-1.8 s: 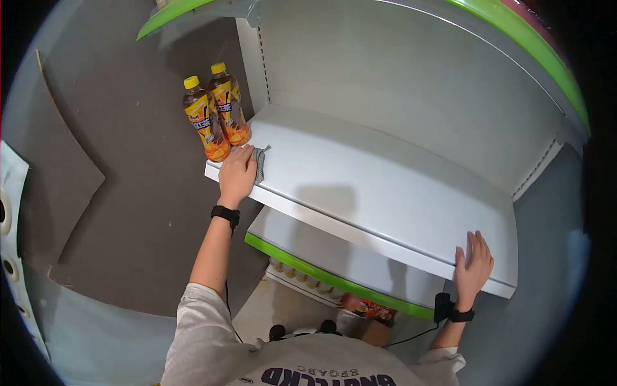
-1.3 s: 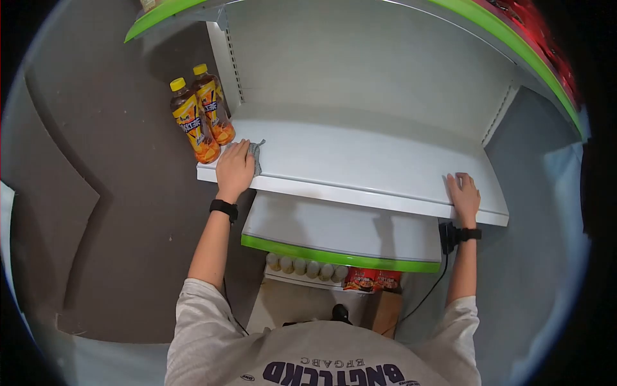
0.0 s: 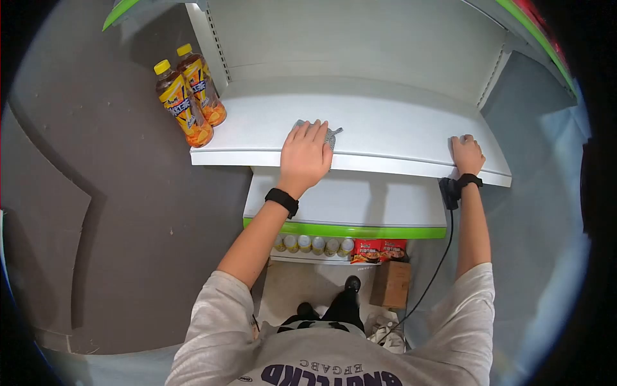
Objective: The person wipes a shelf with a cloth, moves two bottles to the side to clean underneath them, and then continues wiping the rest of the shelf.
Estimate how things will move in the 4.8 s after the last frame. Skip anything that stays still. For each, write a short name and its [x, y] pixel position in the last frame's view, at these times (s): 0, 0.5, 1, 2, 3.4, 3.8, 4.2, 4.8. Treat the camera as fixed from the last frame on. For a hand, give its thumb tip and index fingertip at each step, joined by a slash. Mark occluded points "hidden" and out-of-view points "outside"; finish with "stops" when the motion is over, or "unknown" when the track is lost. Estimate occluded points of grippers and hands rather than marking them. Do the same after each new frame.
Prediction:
gray striped cloth: [314, 138] [327, 130] [330, 127] [238, 142] [393, 139] [417, 141] [418, 141] [370, 140]
left hand: [325, 143]/[324, 123] [338, 134]/[336, 115] [341, 131]/[338, 114] [246, 138]/[241, 121] [405, 151]/[398, 128] [431, 157]/[425, 134] [435, 160]/[430, 136] [391, 156]/[386, 131]

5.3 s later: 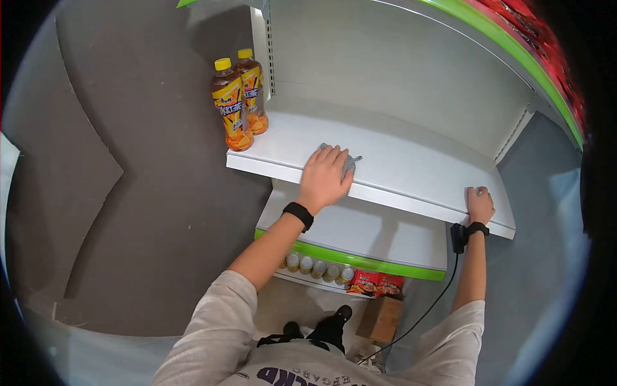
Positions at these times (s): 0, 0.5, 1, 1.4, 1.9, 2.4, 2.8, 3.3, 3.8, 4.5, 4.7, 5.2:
gray striped cloth: [335, 162] [294, 152] stops
left hand: [349, 170]/[345, 151] [308, 150]/[300, 132] outside outside outside unknown

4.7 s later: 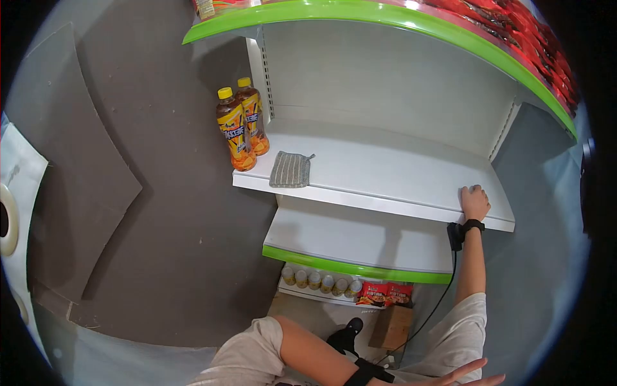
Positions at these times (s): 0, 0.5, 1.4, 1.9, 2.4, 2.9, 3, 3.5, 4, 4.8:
gray striped cloth: [291, 170] [291, 170] [291, 170] [291, 170] [291, 170] [291, 170] [291, 170] [293, 164] [293, 167] [317, 172]
left hand: outside outside outside outside outside [395, 318]/[423, 299] [347, 199]/[352, 174] [313, 169]/[303, 156] [302, 164]/[297, 151] [326, 170]/[322, 156]

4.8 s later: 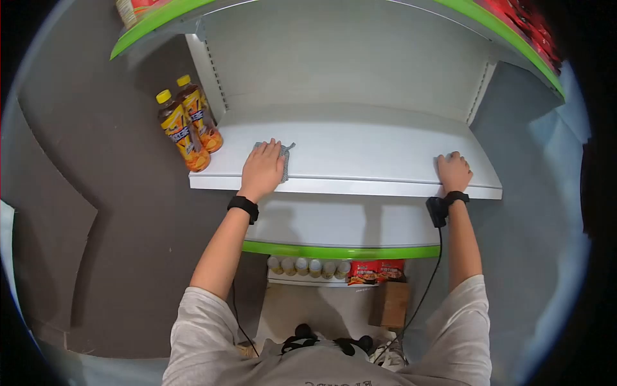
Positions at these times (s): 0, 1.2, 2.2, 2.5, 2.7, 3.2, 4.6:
gray striped cloth: [271, 161] [380, 162] [416, 167] stops
left hand: [281, 157]/[277, 143] [389, 161]/[381, 146] [428, 155]/[413, 134] [349, 149]/[332, 137] [327, 156]/[312, 138] [330, 157]/[312, 140] unknown
right hand: [442, 159]/[452, 158] [441, 161]/[449, 159] [442, 160]/[450, 159] [441, 160]/[449, 158] [441, 160]/[449, 159] [439, 160]/[447, 160] [398, 161]/[407, 147]

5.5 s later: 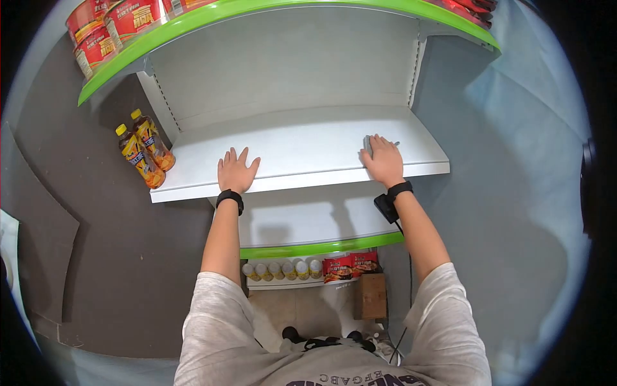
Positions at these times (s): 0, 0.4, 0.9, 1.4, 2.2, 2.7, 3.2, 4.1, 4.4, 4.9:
gray striped cloth: [381, 152] [404, 150] [424, 150] [434, 148] [406, 148] [376, 149] [335, 152] [285, 158] stops
right hand: [364, 151]/[373, 137] [389, 148]/[398, 137] [410, 148]/[418, 137] [422, 147]/[429, 136] [392, 148]/[402, 135] [356, 153]/[368, 137] [313, 159]/[325, 139] [264, 165]/[277, 144] [266, 159]/[273, 147] [276, 161]/[279, 146]

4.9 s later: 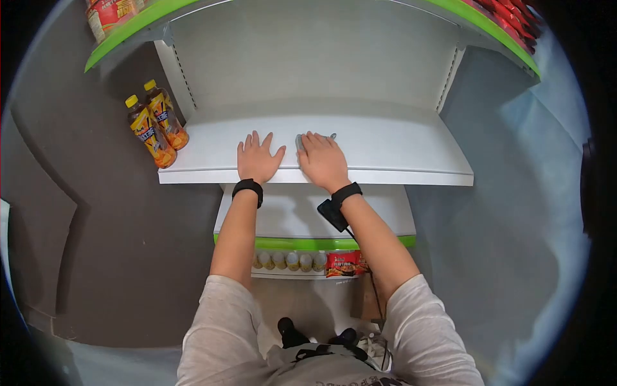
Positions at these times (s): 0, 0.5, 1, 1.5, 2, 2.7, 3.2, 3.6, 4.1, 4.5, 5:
gray striped cloth: [315, 152] [400, 153] [456, 160] [460, 160] [454, 161] [408, 157] [345, 158] [331, 149] [329, 135] [326, 120] [323, 110]
right hand: [304, 151]/[308, 135] [391, 150]/[393, 139] [449, 155]/[451, 146] [455, 155]/[458, 148] [447, 156]/[452, 148] [395, 156]/[402, 143] [328, 162]/[336, 142] [308, 150]/[322, 133] [305, 136]/[320, 121] [304, 122]/[317, 109] [303, 111]/[317, 100]

